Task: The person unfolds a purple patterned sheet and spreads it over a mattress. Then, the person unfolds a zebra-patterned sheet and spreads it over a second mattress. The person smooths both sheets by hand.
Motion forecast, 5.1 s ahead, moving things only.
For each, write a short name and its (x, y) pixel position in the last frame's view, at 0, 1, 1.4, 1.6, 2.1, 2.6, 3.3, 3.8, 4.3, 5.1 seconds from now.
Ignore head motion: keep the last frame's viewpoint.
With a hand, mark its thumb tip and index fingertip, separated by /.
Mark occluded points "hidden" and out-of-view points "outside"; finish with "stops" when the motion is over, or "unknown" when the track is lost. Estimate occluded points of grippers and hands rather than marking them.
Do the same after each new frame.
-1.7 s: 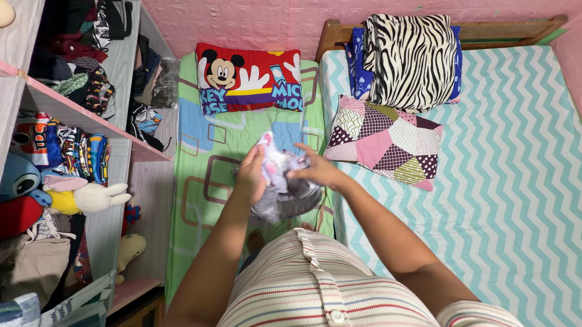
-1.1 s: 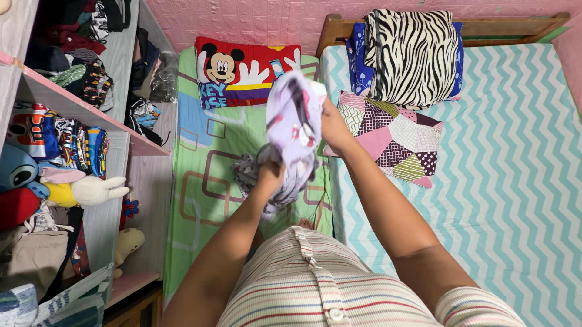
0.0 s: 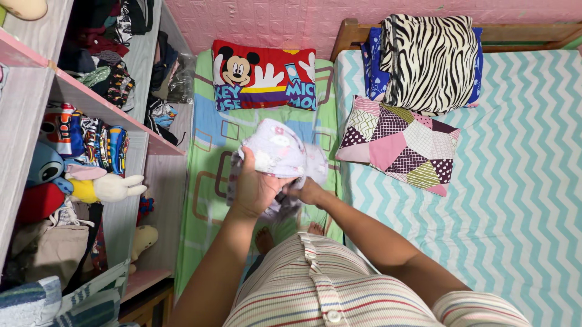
purple Hello Kitty patterned sheet: (280, 165) (256, 162) (260, 167) (269, 169) (275, 196) (322, 217) outside outside outside (226, 311)
left hand: (243, 145)/(275, 134) (210, 142)/(210, 131) (206, 162)/(204, 155) (210, 160)/(207, 150) (292, 202)/(287, 179) (342, 235)/(345, 241) outside outside outside outside
right hand: (287, 192)/(291, 173) (322, 157)/(313, 157) (334, 128)/(320, 132) (337, 115)/(328, 118) (290, 169)/(297, 182) (338, 239)/(332, 239) outside outside outside outside/(205, 322)

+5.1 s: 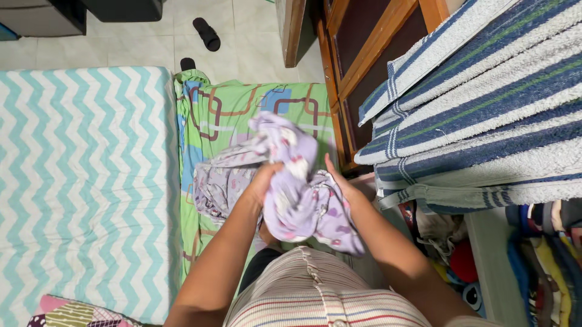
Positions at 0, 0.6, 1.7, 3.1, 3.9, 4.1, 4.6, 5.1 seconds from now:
purple Hello Kitty patterned sheet: (284, 186) (290, 180) (283, 176) (262, 178) (277, 269) (273, 276) (245, 310) outside
left hand: (285, 167)/(294, 160) (263, 146)/(268, 142) (254, 163)/(262, 161) (140, 187)/(157, 168) (209, 304)/(208, 301) (222, 318)/(219, 314) outside outside
right hand: (314, 166)/(300, 176) (309, 137)/(301, 142) (297, 165)/(295, 155) (364, 160)/(336, 152) (354, 286)/(357, 257) (341, 302)/(340, 277) outside outside

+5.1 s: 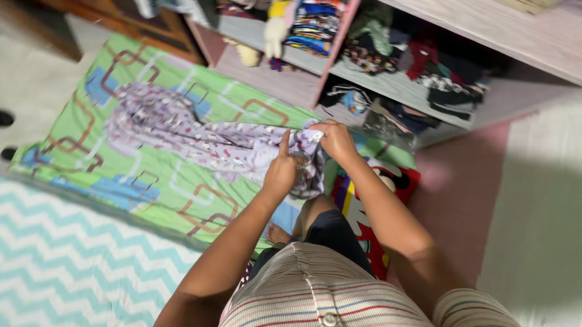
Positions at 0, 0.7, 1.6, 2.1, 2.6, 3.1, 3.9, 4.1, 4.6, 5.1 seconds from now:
purple Hello Kitty patterned sheet: (227, 145) (303, 128) (335, 197) (362, 233) (362, 211) (359, 202) (349, 201) (344, 201) stops
left hand: (298, 172)/(307, 162) (394, 132)/(399, 122) (392, 146)/(387, 149) (427, 170)/(422, 170) (428, 164)/(417, 169) (412, 169)/(409, 170) (393, 142)/(393, 144) (374, 151)/(368, 145) (381, 140)/(375, 143) (355, 141)/(349, 146)
right hand: (323, 135)/(311, 127) (399, 195)/(398, 191) (363, 301)/(383, 310) outside (374, 318)/(379, 325) (371, 291)/(381, 314) (350, 305)/(342, 294) (339, 277)/(331, 269) (330, 287)/(322, 281) (330, 274)/(326, 268)

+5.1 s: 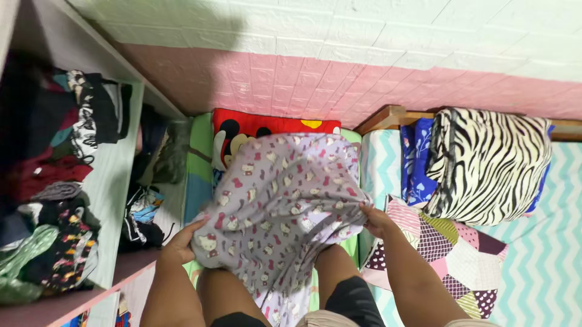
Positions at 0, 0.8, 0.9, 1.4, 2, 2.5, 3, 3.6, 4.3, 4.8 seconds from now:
purple Hello Kitty patterned sheet: (277, 209) (271, 291) (278, 300) (289, 311) (277, 315) (276, 244) (290, 239) (282, 225) (288, 220) (267, 225)
left hand: (205, 220)/(212, 219) (153, 270)/(153, 266) (159, 269)/(159, 264) (190, 266)/(192, 260) (147, 246)/(152, 242) (200, 198)/(200, 191) (291, 201)/(290, 193) (329, 220)/(333, 205) (226, 227)/(222, 222) (176, 188)/(178, 185)
right hand: (359, 199)/(353, 202) (408, 288)/(411, 298) (417, 289)/(419, 296) (403, 276)/(405, 277) (428, 259)/(427, 261) (376, 202)/(377, 202) (347, 201)/(351, 194) (369, 195)/(372, 189) (239, 211)/(244, 205) (210, 200)/(211, 188)

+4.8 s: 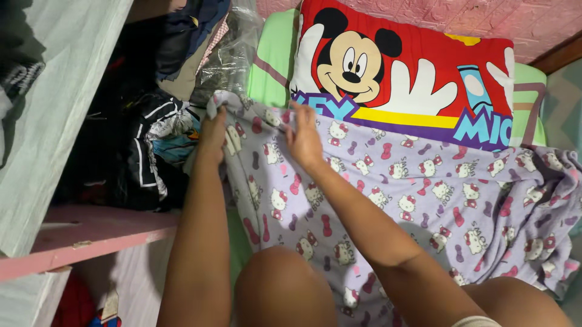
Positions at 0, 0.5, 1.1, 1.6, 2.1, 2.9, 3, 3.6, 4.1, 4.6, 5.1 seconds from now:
purple Hello Kitty patterned sheet: (382, 200) (382, 203) (315, 197) stops
left hand: (223, 112)/(226, 113) (216, 134)/(213, 125) (327, 173)/(331, 161) outside unknown
right hand: (283, 130)/(288, 108) (298, 129)/(300, 118) (455, 199)/(459, 168) outside outside unknown

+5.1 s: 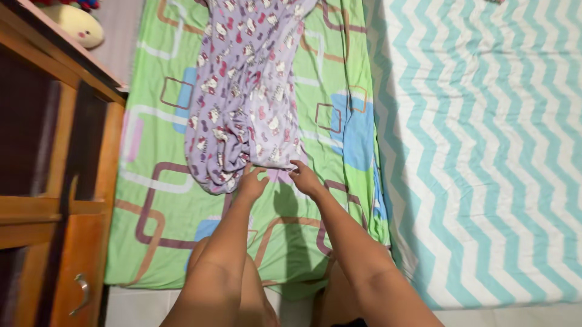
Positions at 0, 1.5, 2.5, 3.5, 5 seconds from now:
purple Hello Kitty patterned sheet: (250, 77) (290, 109) (264, 108) (268, 102) (254, 126)
left hand: (268, 180)/(263, 171) (303, 195)/(306, 186) (141, 215)/(137, 211) (186, 163)/(201, 164) (151, 232)/(131, 232)
right hand: (291, 174)/(292, 162) (327, 179)/(345, 169) (234, 206)/(224, 201) (201, 179)/(195, 181) (250, 234)/(243, 222)

